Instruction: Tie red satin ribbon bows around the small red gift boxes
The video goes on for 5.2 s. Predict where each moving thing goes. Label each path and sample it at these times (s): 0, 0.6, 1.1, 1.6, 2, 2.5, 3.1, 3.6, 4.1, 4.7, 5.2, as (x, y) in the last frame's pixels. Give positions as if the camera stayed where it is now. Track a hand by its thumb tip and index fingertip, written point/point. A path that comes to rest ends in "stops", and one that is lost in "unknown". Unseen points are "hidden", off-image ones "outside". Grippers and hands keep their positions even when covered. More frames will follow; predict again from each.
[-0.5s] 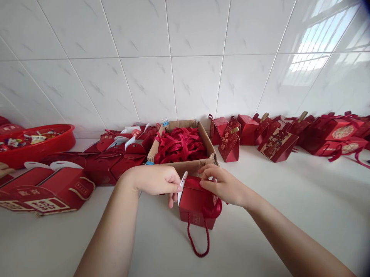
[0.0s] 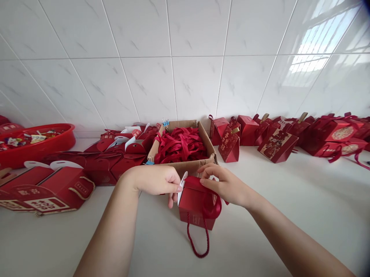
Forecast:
small red gift box with cord handle: (197, 205) (198, 206) (197, 206) (198, 203) (198, 203) (198, 203) (198, 203) (197, 204) (203, 205) (202, 212) (203, 210)
red satin ribbon: (213, 202) (213, 208) (212, 209) (200, 185) (197, 184) (191, 182) (191, 182) (196, 184) (200, 186) (200, 190) (197, 190)
left hand: (184, 190)/(181, 206) (186, 191)/(179, 207) (187, 183)/(176, 189) (179, 169)/(174, 180) (158, 138)/(164, 145) (131, 126)/(128, 136) (114, 118)/(112, 128) (142, 134)/(145, 114) (156, 132)/(151, 113) (185, 124)/(184, 107) (192, 126)/(186, 108)
right hand: (204, 182)/(206, 188) (196, 184)/(199, 193) (195, 184)/(198, 194) (212, 171)/(206, 173) (225, 203)/(220, 200) (228, 193)/(239, 197) (243, 173)/(244, 170) (262, 147)/(251, 144) (258, 138)/(260, 144) (239, 125)/(235, 134) (224, 128)/(234, 129)

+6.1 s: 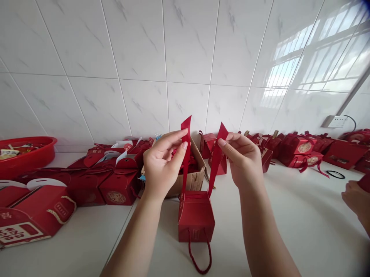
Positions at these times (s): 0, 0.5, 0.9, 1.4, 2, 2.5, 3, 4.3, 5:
small red gift box with cord handle: (196, 218) (196, 218) (196, 218) (196, 218) (205, 219) (199, 221) stops
red satin ribbon: (195, 195) (197, 194) (200, 195) (201, 197) (206, 197) (203, 197) (203, 197) (207, 155) (204, 162)
left hand: (187, 145)/(186, 131) (192, 149)/(194, 134) (186, 145)/(184, 130) (190, 148)/(189, 132) (193, 149)/(195, 133) (190, 148)/(189, 131) (190, 148)/(188, 132) (205, 155)/(196, 143) (204, 166)/(206, 170)
right hand: (221, 141)/(225, 141) (224, 139)/(228, 140) (228, 139)/(233, 139) (229, 140)/(234, 139) (235, 139)/(238, 140) (236, 139)/(239, 141) (236, 140)/(239, 143) (210, 154)/(205, 155) (209, 160)/(206, 161)

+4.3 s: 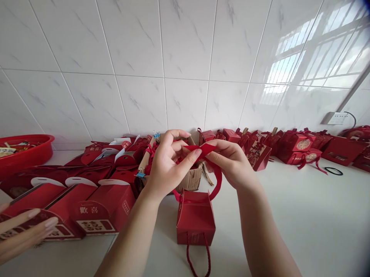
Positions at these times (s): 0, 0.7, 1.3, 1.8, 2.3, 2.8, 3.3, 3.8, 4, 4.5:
red satin ribbon: (202, 152) (199, 160) (192, 164) (193, 161) (196, 158) (197, 167) (196, 191) (197, 196) (195, 198) (195, 203)
left hand: (201, 152)/(191, 140) (200, 163)/(202, 167) (184, 163)/(194, 172) (189, 165)/(194, 165) (191, 159)/(192, 161) (166, 161)/(169, 159) (142, 184)/(145, 178) (138, 200)/(141, 196) (135, 204)/(141, 200) (128, 213)/(139, 208)
right hand: (206, 151)/(201, 152) (205, 158)/(202, 159) (202, 168)/(196, 172) (201, 165)/(194, 167) (207, 161)/(200, 156) (223, 170)/(218, 168) (246, 190)/(241, 189) (247, 205)/(243, 208) (249, 213)/(246, 216) (260, 219)/(258, 224)

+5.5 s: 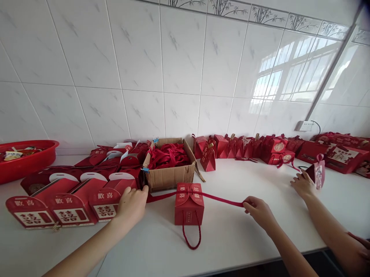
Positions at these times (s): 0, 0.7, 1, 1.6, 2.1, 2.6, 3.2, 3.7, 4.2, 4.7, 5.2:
red satin ribbon: (189, 192) (190, 190) (190, 189) (192, 190) (191, 190) (191, 190) (193, 191) (193, 193) (193, 191) (197, 181) (198, 182)
left hand: (138, 201)/(146, 192) (185, 190)/(188, 184) (185, 191)/(189, 186) (184, 185)/(179, 195) (186, 188)/(187, 193) (188, 190)/(190, 190) (187, 188)/(186, 196) (186, 189)/(174, 198) (187, 190)/(179, 196) (188, 193)/(180, 189) (202, 175)/(199, 177)
right hand: (244, 202)/(244, 207) (192, 201)/(189, 178) (193, 197)/(189, 180) (202, 183)/(204, 183) (200, 187)/(205, 193) (199, 183)/(202, 192) (203, 190)/(214, 197) (206, 191)/(218, 196) (209, 193)/(217, 201) (206, 179)/(202, 183) (198, 181)/(201, 180)

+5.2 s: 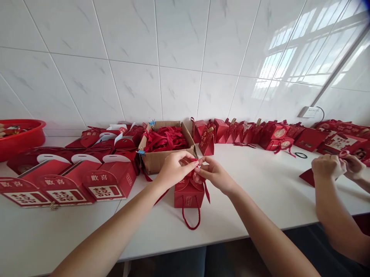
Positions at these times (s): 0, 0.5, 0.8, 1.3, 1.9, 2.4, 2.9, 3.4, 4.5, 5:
red satin ribbon: (195, 168) (191, 174) (190, 173) (185, 171) (185, 171) (187, 166) (185, 165) (186, 170) (191, 176) (192, 176)
left hand: (200, 161)/(196, 162) (180, 169)/(176, 178) (182, 175)/(176, 183) (174, 170)/(168, 179) (183, 173)/(180, 183) (198, 152)/(198, 159) (185, 173)/(187, 163) (189, 156)/(192, 167) (185, 172)/(186, 174) (190, 173)/(189, 166)
right hand: (195, 167)/(198, 166) (194, 171)/(194, 176) (193, 170)/(193, 177) (188, 171)/(191, 177) (188, 173)/(185, 178) (186, 178)/(193, 183) (186, 169)/(190, 182) (188, 174)/(186, 180) (191, 171)/(194, 172) (190, 174)/(192, 171)

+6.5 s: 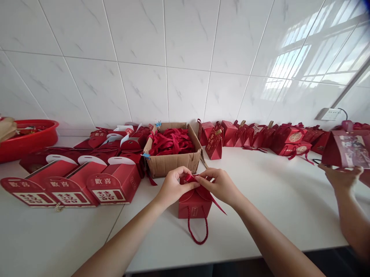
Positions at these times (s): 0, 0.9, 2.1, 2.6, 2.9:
red satin ribbon: (195, 181) (194, 178) (194, 191) (195, 188) (195, 188)
left hand: (199, 183)/(191, 180) (194, 178)/(190, 174) (191, 184)/(192, 188) (188, 183)/(188, 187) (188, 181)/(187, 184)
right hand: (197, 178)/(195, 183) (195, 181)/(193, 187) (208, 192)/(201, 187) unknown

